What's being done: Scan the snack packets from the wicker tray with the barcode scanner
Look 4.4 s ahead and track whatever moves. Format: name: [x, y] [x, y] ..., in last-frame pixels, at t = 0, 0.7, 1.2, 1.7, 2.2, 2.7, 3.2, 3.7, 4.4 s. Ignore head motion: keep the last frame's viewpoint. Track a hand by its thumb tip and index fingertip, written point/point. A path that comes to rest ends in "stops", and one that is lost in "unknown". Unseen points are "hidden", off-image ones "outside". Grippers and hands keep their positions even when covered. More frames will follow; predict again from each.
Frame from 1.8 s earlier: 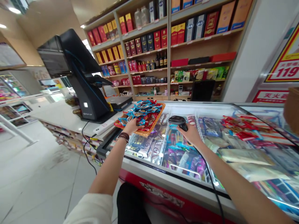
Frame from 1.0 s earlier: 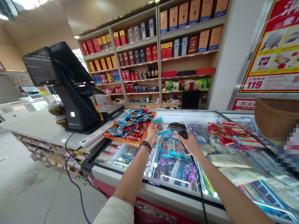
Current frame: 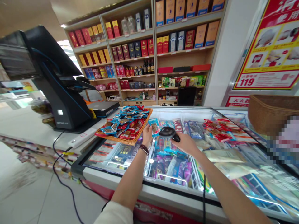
left hand: [153, 125]/[154, 126] [153, 125]/[153, 125] [154, 126]/[155, 125] [155, 127]/[152, 124] [156, 132]/[156, 125] stops

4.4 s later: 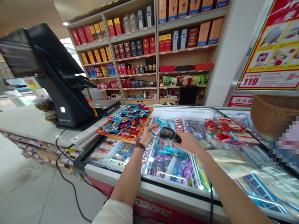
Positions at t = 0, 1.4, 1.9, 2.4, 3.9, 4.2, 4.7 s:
black barcode scanner: [169, 134] [227, 129] [171, 122] [172, 124] [205, 127] [254, 135] [237, 134]
blue snack packet: [157, 126] [207, 124] [228, 127] [228, 127] [228, 127] hidden hidden
blue snack packet: hidden hidden [126, 119] [142, 121] [173, 123] [204, 123] [225, 129]
left hand: [155, 131]/[158, 125] [199, 127]/[201, 124] [126, 123]/[124, 115] [141, 121]/[141, 124] [173, 126]/[173, 125] [204, 125]/[204, 124] [203, 134]/[207, 133]
right hand: [174, 140]/[175, 139] [223, 135]/[230, 142] [168, 127]/[173, 131] [169, 130]/[174, 133] [205, 133]/[208, 136] [246, 139]/[256, 148] [232, 139]/[239, 146]

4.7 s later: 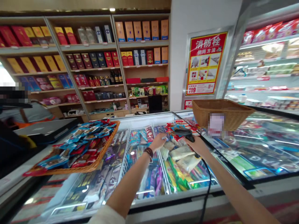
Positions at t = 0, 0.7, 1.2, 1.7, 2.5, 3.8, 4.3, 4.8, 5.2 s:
black barcode scanner: [185, 133] [133, 141] [134, 141] [138, 136] [135, 143] [187, 128] [141, 132] [132, 138] [133, 136]
blue snack packet: hidden [96, 134] [98, 135] [117, 139] [122, 140] [164, 136] [176, 133] stops
red snack packet: hidden hidden hidden hidden hidden hidden hidden [93, 141] [102, 134]
left hand: [165, 139]/[168, 137] [96, 140]/[98, 133] [95, 140]/[95, 140] [110, 139]/[112, 142] [118, 142]/[119, 143] [163, 136]/[162, 133] [101, 140]/[101, 134] [94, 146]/[94, 144] [101, 134]/[99, 135]
right hand: [182, 138]/[188, 142] [132, 147]/[138, 148] [133, 148]/[136, 146] [135, 144]/[141, 146] [136, 150]/[139, 150] [182, 131]/[187, 136] [137, 137]/[142, 141] [130, 143]/[135, 146] [131, 142]/[136, 145]

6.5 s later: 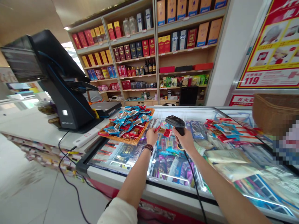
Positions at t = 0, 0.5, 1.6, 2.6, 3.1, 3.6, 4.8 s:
black barcode scanner: [177, 123] [171, 126] hidden [191, 121] [163, 124] [165, 124] [168, 125]
red snack packet: [163, 131] [156, 123] [190, 127] [230, 129] hidden hidden hidden
blue snack packet: hidden hidden hidden hidden [133, 120] [148, 117] [158, 127]
left hand: [158, 131]/[158, 131] [153, 126]/[154, 127] [182, 124]/[183, 127] [157, 118]/[158, 114] [137, 126]/[136, 125] [150, 119]/[150, 119] [158, 129]/[151, 121]

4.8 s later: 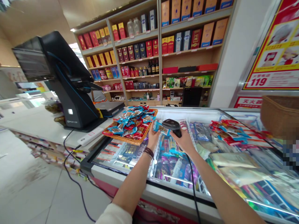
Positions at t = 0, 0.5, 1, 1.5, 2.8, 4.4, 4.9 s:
black barcode scanner: [172, 126] [183, 126] [180, 128] [178, 129] [188, 127] [214, 126] [297, 138]
blue snack packet: [161, 128] [162, 126] [161, 127] [162, 133] [152, 127] [177, 124] [238, 127]
left hand: [162, 130]/[154, 122] [160, 127]/[154, 121] [160, 128]/[158, 124] [158, 132]/[161, 131] [162, 130]/[160, 125] [176, 120]/[173, 118] [226, 119]/[223, 118]
right hand: [171, 132]/[173, 134] [180, 131]/[185, 136] [179, 134]/[184, 138] [178, 135]/[181, 136] [186, 134]/[193, 140] [210, 131]/[213, 137] [279, 137]/[287, 150]

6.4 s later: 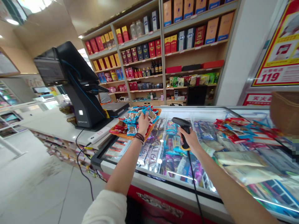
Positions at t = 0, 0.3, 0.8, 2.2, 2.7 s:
black barcode scanner: [183, 125] [185, 123] [184, 123] [205, 126] [296, 138]
blue snack packet: [148, 114] [159, 119] [165, 129] [178, 125] [240, 124]
left hand: [149, 112]/[150, 114] [159, 116]/[158, 120] [159, 120]/[164, 124] [184, 128]/[181, 128] [242, 124]/[239, 123]
right hand: [178, 127]/[182, 133] [180, 127]/[185, 133] [179, 127]/[184, 132] [200, 129]/[206, 135] [279, 139]/[291, 151]

